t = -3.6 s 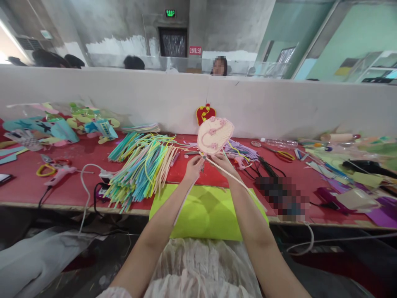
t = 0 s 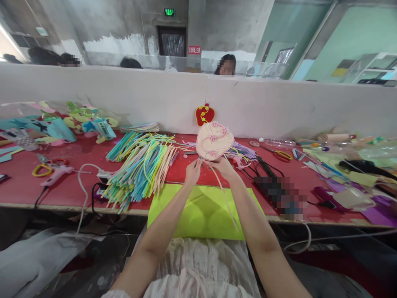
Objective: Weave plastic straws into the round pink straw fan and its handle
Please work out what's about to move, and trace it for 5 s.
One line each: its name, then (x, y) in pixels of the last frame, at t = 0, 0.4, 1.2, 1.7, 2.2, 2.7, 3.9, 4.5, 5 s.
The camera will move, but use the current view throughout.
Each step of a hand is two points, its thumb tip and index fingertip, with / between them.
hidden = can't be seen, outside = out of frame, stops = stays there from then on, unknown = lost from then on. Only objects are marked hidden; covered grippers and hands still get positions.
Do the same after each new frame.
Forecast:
round pink woven fan: (214, 142) (214, 140) (215, 140) (217, 141) (225, 137) (233, 139) (242, 141) (246, 140) (245, 141)
peach fuzzy straw: (222, 192) (218, 190) (220, 189) (225, 193) (227, 193) (191, 146) (188, 160) (199, 171) (194, 184)
pink fuzzy straw: (200, 161) (200, 161) (199, 161) (202, 167) (191, 190) (183, 181) (185, 174) stops
left hand: (200, 160)/(202, 167) (200, 159)/(203, 166) (201, 159)/(202, 167) (201, 159)/(205, 168) (208, 162)/(219, 167) (198, 151)/(200, 147) (191, 163)/(194, 163) (199, 179)/(200, 179) (203, 172)/(205, 167)
right hand: (207, 164)/(204, 160) (203, 164)/(201, 160) (203, 163)/(202, 159) (207, 163)/(206, 158) (212, 158)/(211, 153) (216, 155)/(217, 147) (222, 155)/(223, 150) stops

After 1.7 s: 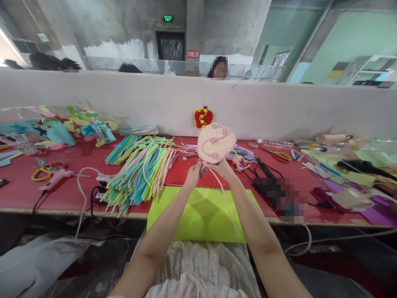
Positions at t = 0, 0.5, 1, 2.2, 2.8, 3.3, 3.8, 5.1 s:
round pink woven fan: (216, 143) (223, 139) (232, 141) (240, 143) (244, 142) (243, 143) (244, 145) (240, 146)
peach fuzzy straw: (224, 195) (226, 195) (190, 149) (187, 162) (198, 173) (194, 186) (195, 187) (200, 184)
pink fuzzy straw: (201, 169) (190, 193) (182, 183) (184, 177) (187, 173) (185, 174) (184, 175) (203, 199)
left hand: (200, 161)/(205, 170) (207, 165)/(218, 169) (197, 154)/(199, 150) (190, 165)/(194, 165) (198, 181)/(200, 181) (202, 174)/(204, 169) (201, 169)/(203, 166) (200, 188)/(205, 179)
right hand: (206, 165)/(204, 160) (211, 160)/(210, 155) (215, 158)/(216, 149) (221, 157)/(222, 152) (223, 157)/(225, 149) (223, 159)/(224, 152) (221, 159)/(222, 159) (225, 156)/(221, 153)

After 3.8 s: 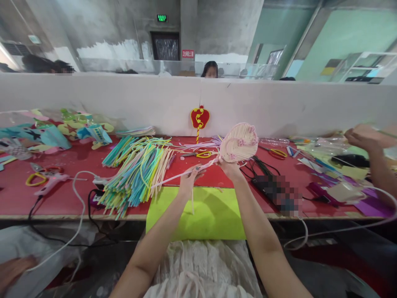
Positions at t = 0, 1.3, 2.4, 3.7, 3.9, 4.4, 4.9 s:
round pink woven fan: (239, 143) (236, 144) (226, 139) (215, 138) (213, 139) (220, 141) (218, 139)
peach fuzzy straw: (193, 186) (197, 183) (202, 180) (205, 180) stops
pink fuzzy straw: (182, 175) (202, 198) (200, 202) (202, 204) (202, 204) (202, 210) (202, 205)
left hand: (198, 169)/(201, 165) (197, 187)/(203, 178) (205, 178)/(208, 181) (208, 181)/(208, 186) (207, 183)/(207, 187) (211, 182)/(209, 185) (209, 181)/(208, 184)
right hand: (218, 158)/(219, 158) (222, 154)/(218, 152) (213, 157)/(211, 158) (210, 159)/(212, 158) (210, 160)/(211, 160) (216, 160)/(220, 160) (213, 160)/(218, 160)

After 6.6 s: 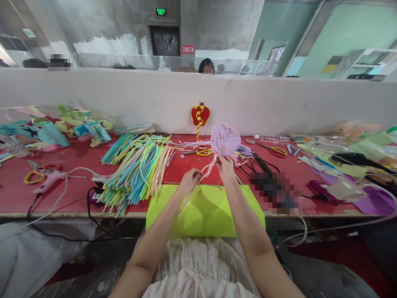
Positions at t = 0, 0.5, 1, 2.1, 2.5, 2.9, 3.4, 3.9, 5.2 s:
round pink woven fan: (225, 140) (237, 143) (238, 143) (235, 142) (231, 141) (228, 140) (214, 142) (212, 144) (207, 144)
peach fuzzy straw: (200, 172) (209, 169) (189, 167) (183, 173) stops
pink fuzzy straw: (194, 189) (192, 161) (202, 169) (208, 170) (188, 156) (171, 165) stops
left hand: (199, 175)/(201, 176) (209, 177)/(209, 180) (187, 163)/(187, 161) (204, 176)/(204, 180) (186, 161)/(187, 164) (194, 168)/(195, 163) (207, 175)/(205, 179) (207, 178)/(208, 180) (203, 173)/(201, 175)

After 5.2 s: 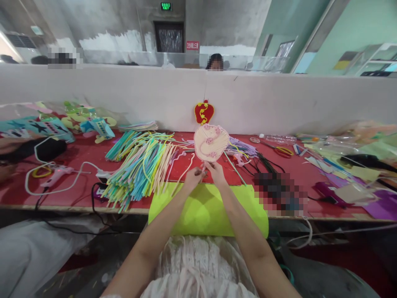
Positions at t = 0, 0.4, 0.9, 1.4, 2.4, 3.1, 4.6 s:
round pink woven fan: (211, 142) (206, 149) (201, 156) (202, 158) (204, 165) stops
peach fuzzy straw: (185, 171) (185, 171) (185, 171) (185, 171) (185, 171) (185, 171) (206, 167)
left hand: (206, 171)/(204, 174) (197, 164)/(196, 163) (197, 166)/(196, 165) (199, 167)/(197, 165) (199, 168)/(200, 167) (187, 172)/(186, 170) (171, 171)/(170, 170)
right hand: (206, 163)/(203, 164) (205, 168)/(202, 167) (210, 165)/(208, 167) (212, 165)/(210, 168) (216, 164)/(215, 165) (219, 163)/(217, 164) (227, 162)/(221, 166)

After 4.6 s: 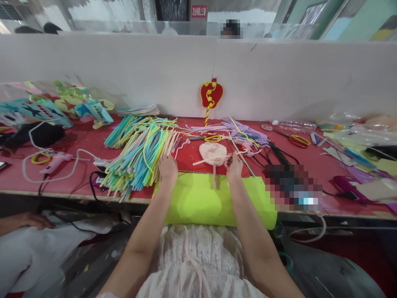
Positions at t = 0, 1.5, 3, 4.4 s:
round pink woven fan: (213, 153) (213, 153) (216, 136) (214, 136)
peach fuzzy straw: (214, 159) (250, 170) (238, 163) (241, 165)
left hand: (174, 160)/(172, 159) (186, 161)/(181, 157) (208, 160)/(207, 161) (202, 157)/(204, 163)
right hand: (236, 151)/(229, 155) (243, 149)/(244, 152) (234, 153)/(230, 161) (221, 153)/(219, 155)

